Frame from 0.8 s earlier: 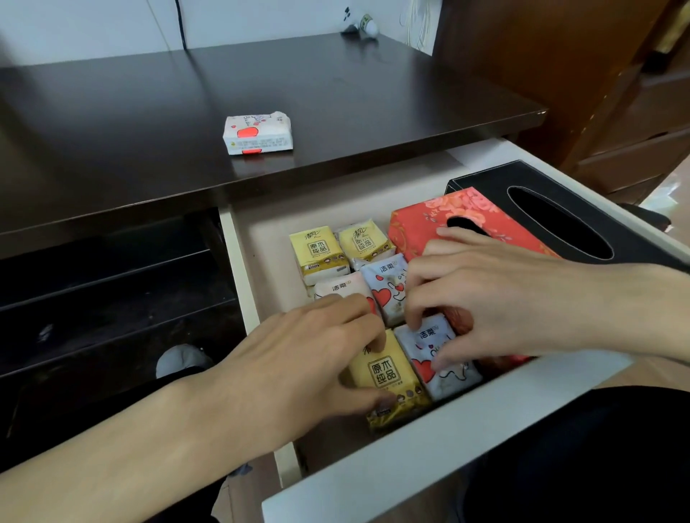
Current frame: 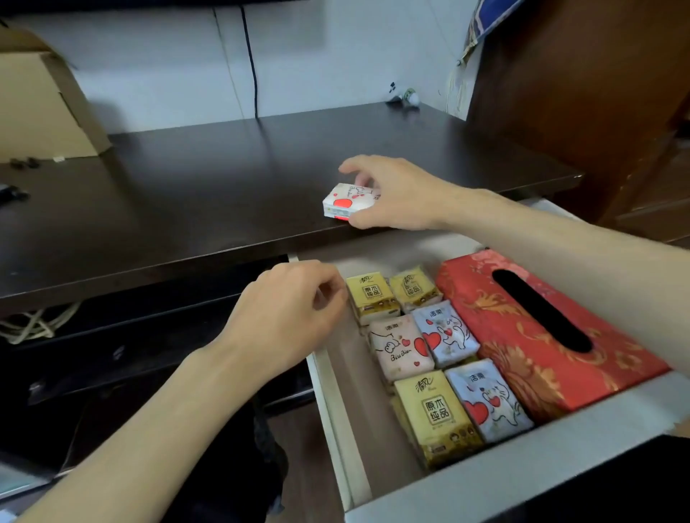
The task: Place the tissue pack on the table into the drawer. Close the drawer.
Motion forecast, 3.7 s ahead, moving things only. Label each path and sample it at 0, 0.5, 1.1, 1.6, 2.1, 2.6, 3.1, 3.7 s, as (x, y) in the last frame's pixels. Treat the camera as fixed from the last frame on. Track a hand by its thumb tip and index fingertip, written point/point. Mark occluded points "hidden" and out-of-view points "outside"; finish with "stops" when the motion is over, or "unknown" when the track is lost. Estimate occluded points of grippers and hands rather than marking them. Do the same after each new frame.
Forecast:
white tissue pack with red hearts: (349, 202) (413, 267) (414, 281) (410, 286) (430, 297) (430, 297) (430, 297) hidden
drawer with gray-edged dark front: (588, 439) (588, 439) (588, 439) (588, 439) (588, 439) (668, 448) (533, 316) (482, 280)
left hand: (341, 290)/(342, 297) (381, 292)/(375, 266) (386, 305)/(374, 276) (386, 308)/(373, 280) (441, 398)/(443, 387) (463, 504)/(447, 444) (395, 354)/(389, 323) (383, 374)/(309, 324)
right hand: (353, 220)/(342, 171) (423, 266)/(390, 242) (437, 305)/(394, 259) (406, 288)/(393, 261) (640, 406)/(593, 375) (616, 420)/(577, 381) (514, 310)/(491, 288) (525, 277)/(581, 257)

